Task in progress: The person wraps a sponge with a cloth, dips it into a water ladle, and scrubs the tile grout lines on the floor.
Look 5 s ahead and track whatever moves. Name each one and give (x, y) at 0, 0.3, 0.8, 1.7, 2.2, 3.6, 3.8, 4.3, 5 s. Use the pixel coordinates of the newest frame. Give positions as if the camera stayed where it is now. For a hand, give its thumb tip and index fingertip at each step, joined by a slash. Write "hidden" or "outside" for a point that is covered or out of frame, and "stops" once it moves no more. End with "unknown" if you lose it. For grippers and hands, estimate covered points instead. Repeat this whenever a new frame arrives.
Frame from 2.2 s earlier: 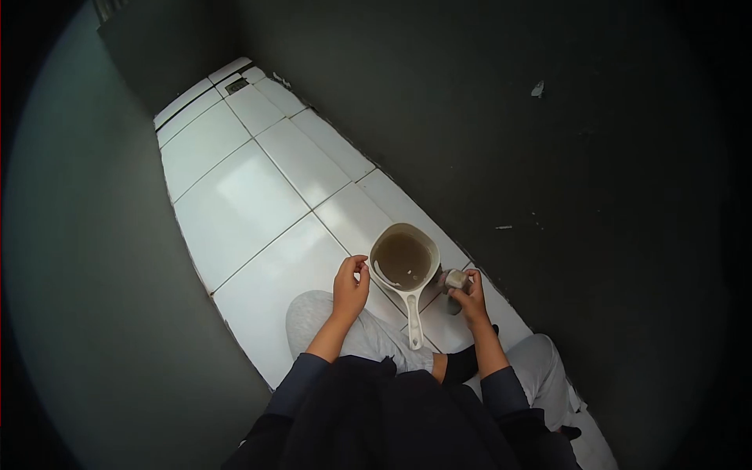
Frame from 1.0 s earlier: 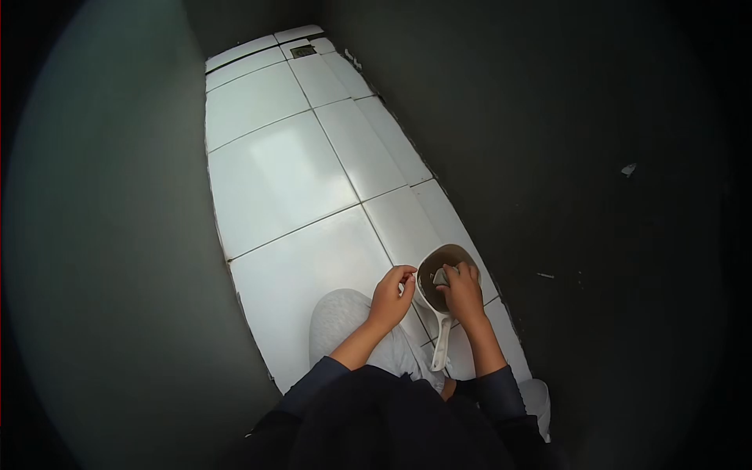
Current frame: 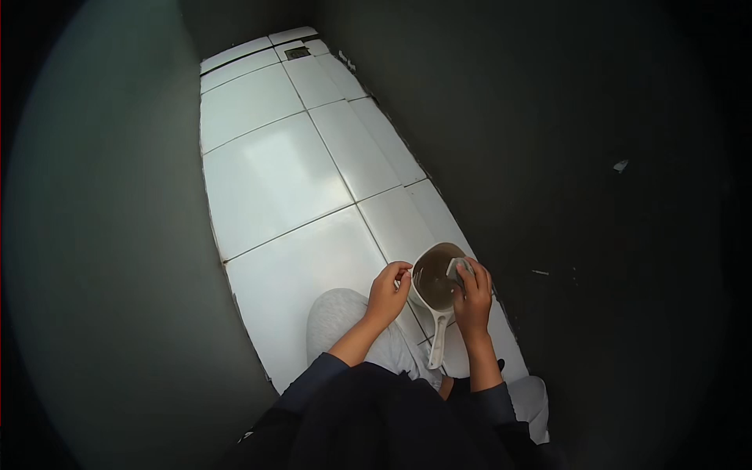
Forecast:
sponge wrapped in gray cloth: (457, 270) (450, 278) (445, 249) (225, 240) (224, 258) stops
left hand: (408, 273)/(410, 267) (406, 273)/(408, 267) (300, 278)/(293, 267) (295, 261)/(280, 246) (295, 258)/(280, 244) (300, 285)/(288, 271) stops
right hand: (456, 286)/(458, 267) (450, 286)/(454, 269) (442, 251)/(447, 239) (224, 245)/(220, 233) (230, 260)/(220, 254) (224, 253)/(215, 249) (228, 253)/(216, 249) (230, 254)/(219, 251) (231, 260)/(217, 255)

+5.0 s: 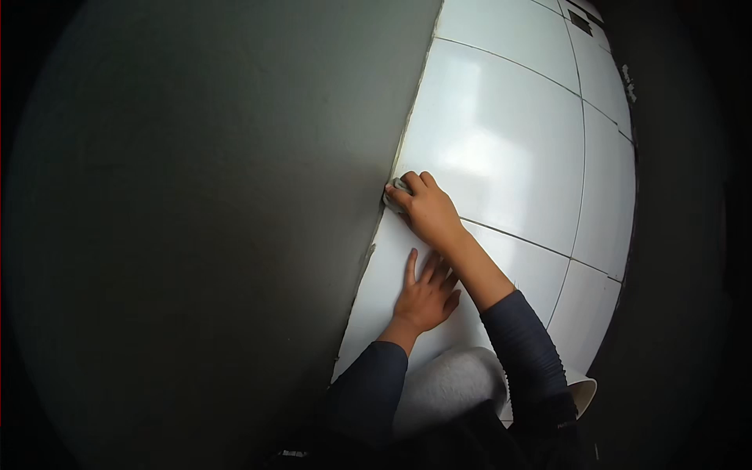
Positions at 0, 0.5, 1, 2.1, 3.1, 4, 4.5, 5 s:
sponge wrapped in gray cloth: (396, 195) (399, 202) (387, 222) (388, 220) (424, 216) (396, 200) (393, 201) (395, 190)
right hand: (404, 206)/(389, 186) (408, 212)/(393, 194) (390, 224)/(382, 214) (392, 226)/(385, 212) (413, 224)/(415, 204) (397, 214)/(394, 187) (397, 211)/(389, 188) (397, 201)/(395, 180)

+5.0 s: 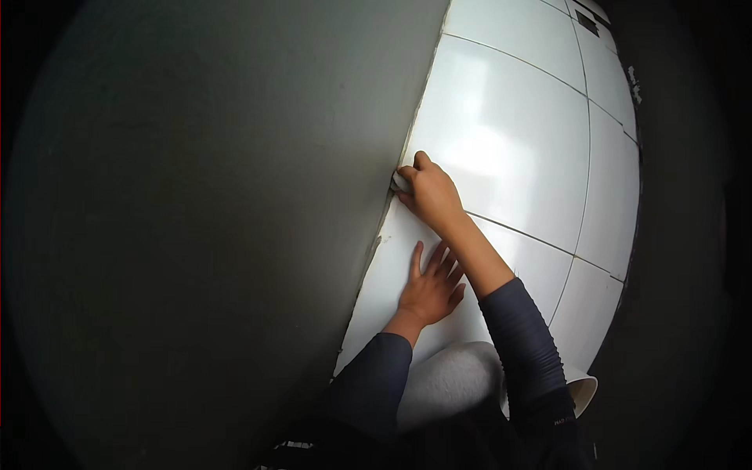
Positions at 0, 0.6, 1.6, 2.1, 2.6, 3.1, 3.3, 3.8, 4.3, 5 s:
sponge wrapped in gray cloth: (402, 182) (409, 159) (441, 193) (428, 195) (414, 190) (457, 202) (453, 193) (411, 175) (405, 180) (404, 183)
right hand: (404, 193)/(402, 172) (411, 171)/(413, 157) (444, 205)/(437, 181) (437, 202)/(421, 181) (420, 198)/(411, 182) (461, 183)/(457, 175) (451, 179)/(455, 168) (413, 190)/(408, 169) (412, 193)/(400, 175) (417, 189)/(400, 179)

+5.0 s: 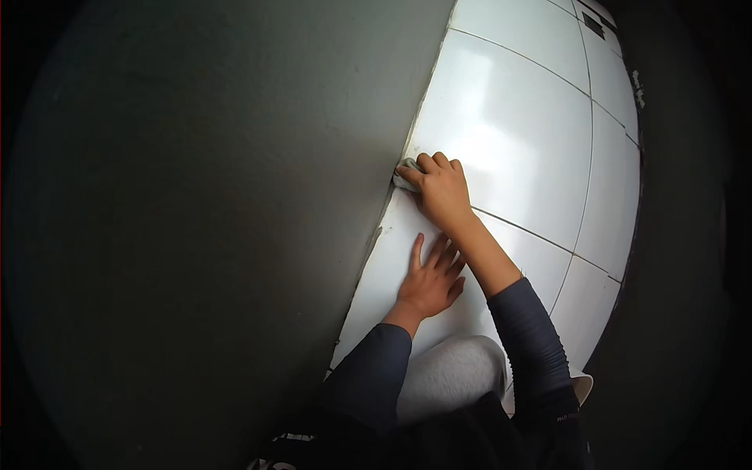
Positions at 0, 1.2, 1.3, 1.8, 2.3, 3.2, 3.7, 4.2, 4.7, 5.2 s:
sponge wrapped in gray cloth: (407, 175) (410, 163) (411, 157) (404, 178) (405, 173) (405, 176) (407, 163) (410, 152) stops
right hand: (419, 181)/(403, 171) (426, 172)/(406, 158) (426, 168)/(408, 152) (419, 183)/(402, 170) (425, 182)/(402, 168) (419, 183)/(401, 171) (421, 171)/(408, 163) (419, 161)/(412, 155) (425, 157)/(411, 148) (423, 157)/(411, 149)

